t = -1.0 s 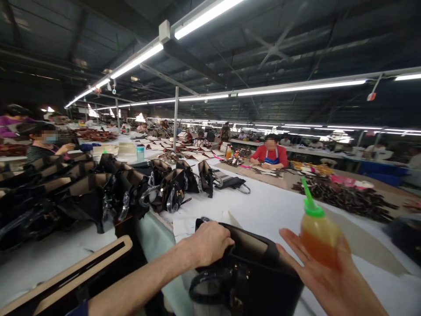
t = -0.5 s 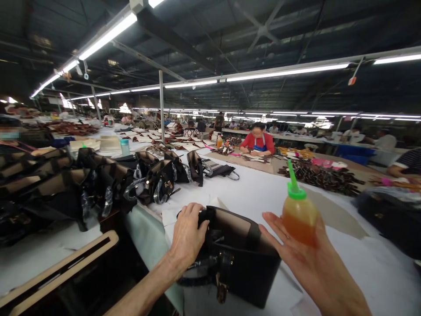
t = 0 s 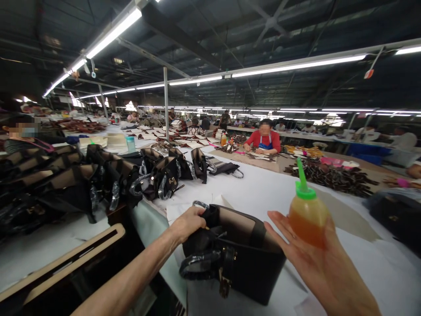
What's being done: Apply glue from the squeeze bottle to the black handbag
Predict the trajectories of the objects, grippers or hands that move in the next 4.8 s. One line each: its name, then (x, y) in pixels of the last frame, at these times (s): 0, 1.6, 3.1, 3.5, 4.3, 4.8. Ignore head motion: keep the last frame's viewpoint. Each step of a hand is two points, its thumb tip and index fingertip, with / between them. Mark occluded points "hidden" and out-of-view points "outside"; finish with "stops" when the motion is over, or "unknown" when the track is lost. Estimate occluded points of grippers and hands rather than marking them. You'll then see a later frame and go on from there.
black handbag: (236, 255) (238, 254) (183, 285) (182, 284) (179, 283) (184, 284)
glue squeeze bottle with green nozzle: (309, 217) (307, 216) (301, 255) (292, 249) (285, 257) (287, 255)
left hand: (205, 230)/(211, 225) (212, 212)/(215, 210) (225, 235)/(213, 235) stops
right hand: (320, 212)/(291, 207) (321, 210)/(292, 208) (300, 257)/(310, 235) (294, 257)/(303, 232) (291, 269)/(293, 241) (291, 260)/(295, 237)

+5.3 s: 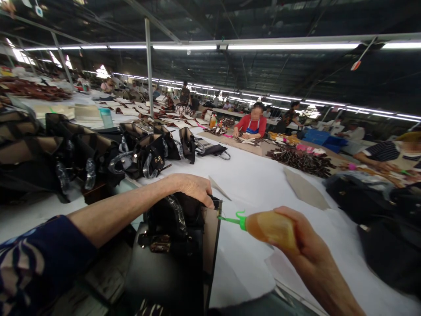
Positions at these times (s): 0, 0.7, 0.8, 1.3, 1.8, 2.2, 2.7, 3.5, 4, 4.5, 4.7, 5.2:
black handbag: (174, 255) (177, 251) (177, 250) (182, 247) (190, 226) (202, 199) (203, 198) (209, 198) (204, 202) (200, 211) (201, 212) (197, 220)
glue squeeze bottle with green nozzle: (267, 228) (264, 246) (264, 248) (263, 259) (264, 255) (266, 230) (259, 219) (252, 219) (254, 219) (255, 223) (256, 225) (258, 227)
left hand: (213, 208)/(202, 207) (213, 206)/(203, 206) (213, 206)/(203, 206) (214, 204)/(203, 202) (218, 198)/(210, 194) (228, 183)/(222, 176) (226, 188)/(222, 182) (226, 189)/(221, 193) (223, 194)/(220, 199) (221, 206)/(218, 211) (220, 205)/(218, 210) (216, 216)/(217, 218)
right hand: (274, 233)/(276, 214) (272, 251)/(272, 230) (272, 254)/(272, 233) (272, 265)/(269, 243) (271, 262)/(271, 241) (269, 234)/(274, 220) (260, 222)/(265, 212) (256, 224)/(256, 211) (261, 228)/(257, 212) (259, 229)/(258, 216) stops

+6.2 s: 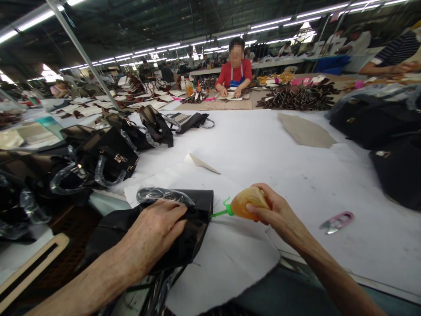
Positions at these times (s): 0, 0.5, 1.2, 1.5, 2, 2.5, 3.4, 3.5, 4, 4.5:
glue squeeze bottle with green nozzle: (247, 204) (248, 204) (248, 208) (249, 212) (253, 220) (257, 233) (264, 261) (267, 263) (274, 263) (268, 260)
right hand: (248, 204)/(249, 195) (248, 206)/(248, 197) (248, 210)/(246, 198) (249, 213)/(245, 199) (252, 220)/(249, 210) (259, 230)/(252, 223) (264, 253)/(256, 247) (269, 255)/(260, 247) (272, 260)/(274, 237) (265, 256)/(271, 234)

